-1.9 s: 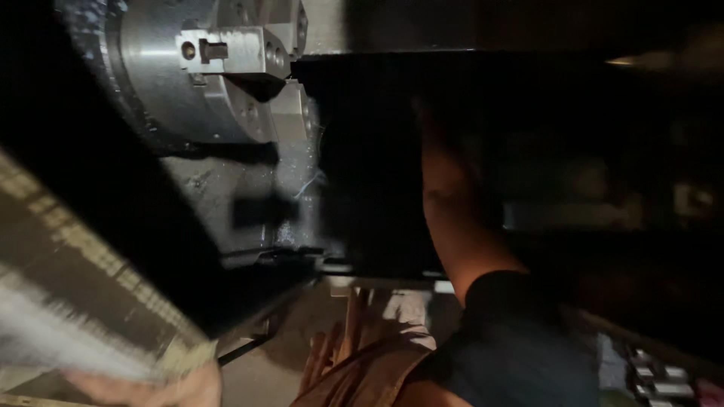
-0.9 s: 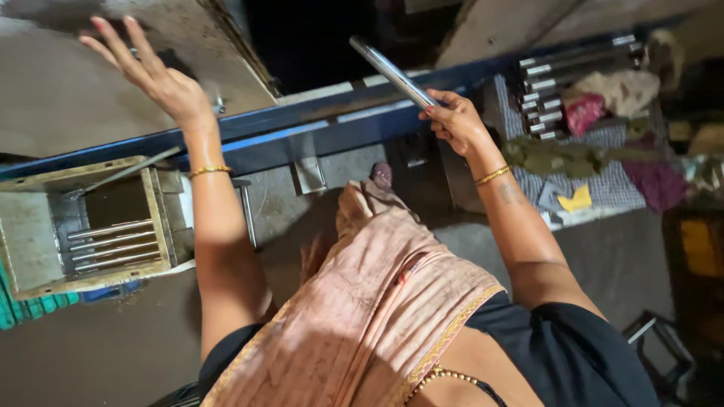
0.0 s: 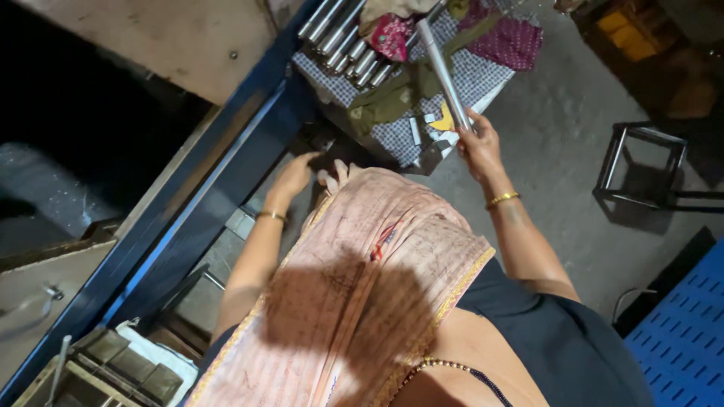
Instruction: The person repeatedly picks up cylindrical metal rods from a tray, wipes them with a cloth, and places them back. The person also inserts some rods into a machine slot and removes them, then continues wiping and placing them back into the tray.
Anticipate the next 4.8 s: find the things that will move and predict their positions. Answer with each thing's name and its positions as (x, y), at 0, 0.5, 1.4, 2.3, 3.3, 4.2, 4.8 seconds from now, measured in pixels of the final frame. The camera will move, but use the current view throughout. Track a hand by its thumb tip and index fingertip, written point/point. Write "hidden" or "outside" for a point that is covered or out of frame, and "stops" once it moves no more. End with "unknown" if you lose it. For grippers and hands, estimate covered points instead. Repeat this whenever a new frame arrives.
polished steel rod: (445, 77) (450, 47) (420, 59) (417, 44) stops
dark rod with shiny ends: hidden hidden hidden hidden (408, 48) (367, 90) (277, 153)
beige and pink wiping cloth: (393, 18) (393, 18) (410, 6) (449, 62) (443, 77) (447, 69) (447, 69)
left hand: (305, 171)/(315, 153) (370, 127)/(379, 101) (385, 64)/(389, 40) (375, 96)/(385, 99) (383, 82)/(383, 87) (327, 139)/(330, 137) (244, 224)/(230, 208)
right hand: (460, 127)/(466, 109) (421, 82)/(440, 74) (399, 81)/(398, 77) (444, 76)/(445, 78) (445, 50)/(450, 52) (373, 87)/(369, 77) (274, 163)/(268, 150)

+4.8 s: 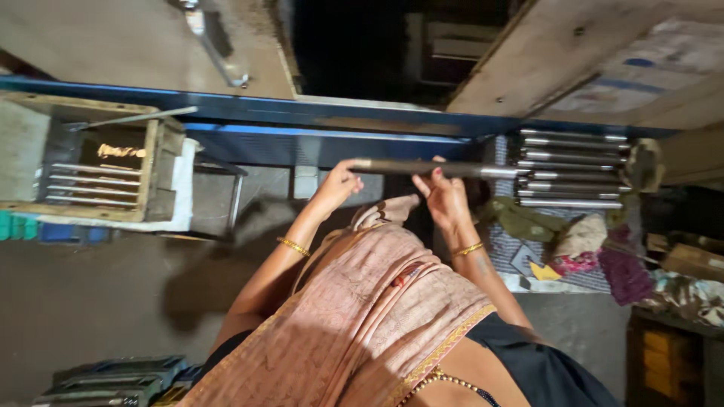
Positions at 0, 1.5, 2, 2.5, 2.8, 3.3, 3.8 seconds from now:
dark rod with shiny ends: (436, 168) outside outside outside outside outside outside
left hand: (356, 181)/(358, 163) outside (240, 15)/outside (244, 25)/outside (249, 27)/outside (250, 29)/outside (226, 9)/outside
right hand: (434, 172)/(434, 161) outside outside outside outside outside outside

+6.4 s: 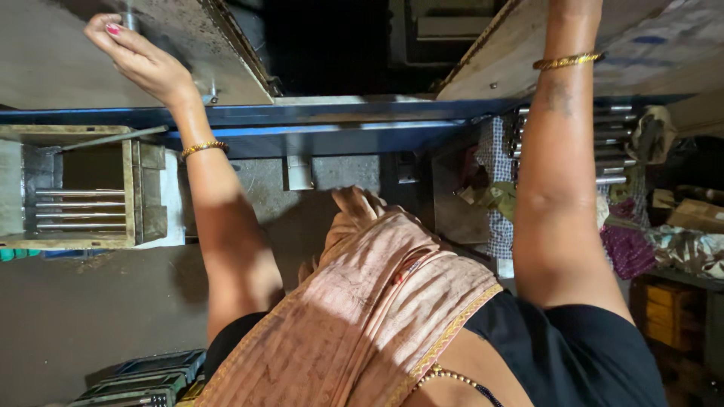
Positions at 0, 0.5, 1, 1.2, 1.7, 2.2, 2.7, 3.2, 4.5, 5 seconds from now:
sliding machine door with handle: (124, 54) (100, 50) (118, 69) (118, 72) (106, 71) (116, 82) (102, 71) (102, 72) (121, 26) (114, 16)
left hand: (108, 25)/(111, 14) (108, 31)/(111, 19) (94, 27)/(61, 11) (96, 30)/(70, 12) (105, 35)/(108, 23) (100, 37)/(80, 23) (104, 40)/(110, 29) (103, 41)/(106, 29) (83, 15)/(94, 6) (80, 10)/outside

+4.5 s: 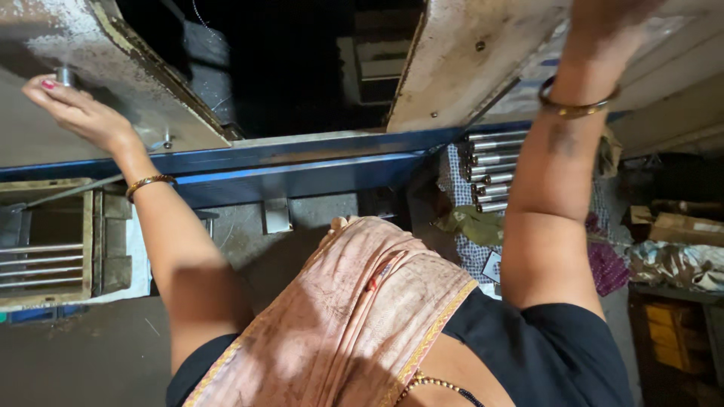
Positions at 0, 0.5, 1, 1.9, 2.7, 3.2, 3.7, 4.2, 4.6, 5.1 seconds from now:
beige and pink wiping cloth: (555, 231) (555, 231) (555, 231) (555, 231) (555, 231) (555, 231) (555, 231) (555, 231) (549, 237) (605, 240)
sliding machine door with handle: (90, 90) (85, 83) (99, 91) (197, 70) (216, 76) (240, 93) stops
left hand: (33, 76)/(46, 69) (29, 72)/(26, 58) (80, 64)/(96, 56) (319, 84)/(316, 80) (352, 78)/(349, 75) (331, 177)/(336, 155) (286, 331)/(289, 323) (331, 288)/(332, 282) (350, 280)/(346, 280) (426, 248)/(429, 241)

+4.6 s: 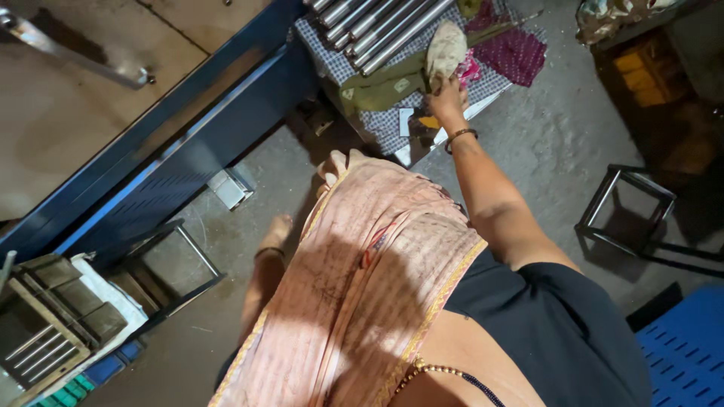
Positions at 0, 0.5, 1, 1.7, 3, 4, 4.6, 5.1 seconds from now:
polished steel rod: (406, 37) (406, 37) (406, 37) (406, 37) (406, 37) (430, 29) outside outside
beige and pink wiping cloth: (448, 57) (487, 26) (408, 24) (352, 92) (332, 114) (315, 105) (330, 94) (372, 51)
left hand: (297, 210)/(296, 211) (338, 143)/(339, 133) (345, 110)/(344, 102) unknown
right hand: (425, 91)/(435, 65) outside (409, 43)/outside (358, 19)/outside (335, 89)/(314, 56) (382, 82)/(371, 79) outside (418, 4)/outside

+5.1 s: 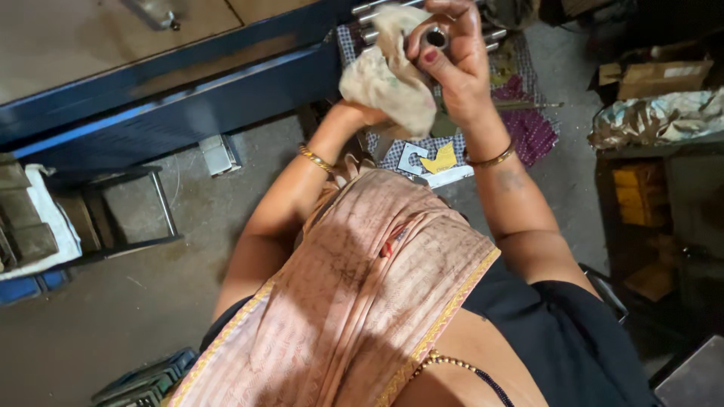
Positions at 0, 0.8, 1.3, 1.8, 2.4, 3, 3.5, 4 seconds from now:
polished steel rod: (434, 41) (487, 77) (502, 80) (494, 87) (459, 62) (339, 93) (285, 75) (328, 63)
beige and pink wiping cloth: (387, 77) (388, 128) (359, 126) (351, 104) (369, 69) (301, 89) (376, 119) (354, 108)
left hand: (414, 89)/(418, 53) (420, 149)/(434, 103) (388, 141)/(391, 103) (373, 98)/(371, 70) (367, 81)/(376, 69) (312, 77)/(321, 60) (399, 105)/(387, 84) (379, 124)/(363, 80)
right hand: (437, 50)/(448, 10) (599, 6)/(581, 8) (683, 28)/outside (688, 79)/(717, 28) (679, 11)/(648, 8) (534, 70)/(447, 43) (499, 73)/(424, 16) (388, 152)/(370, 116)

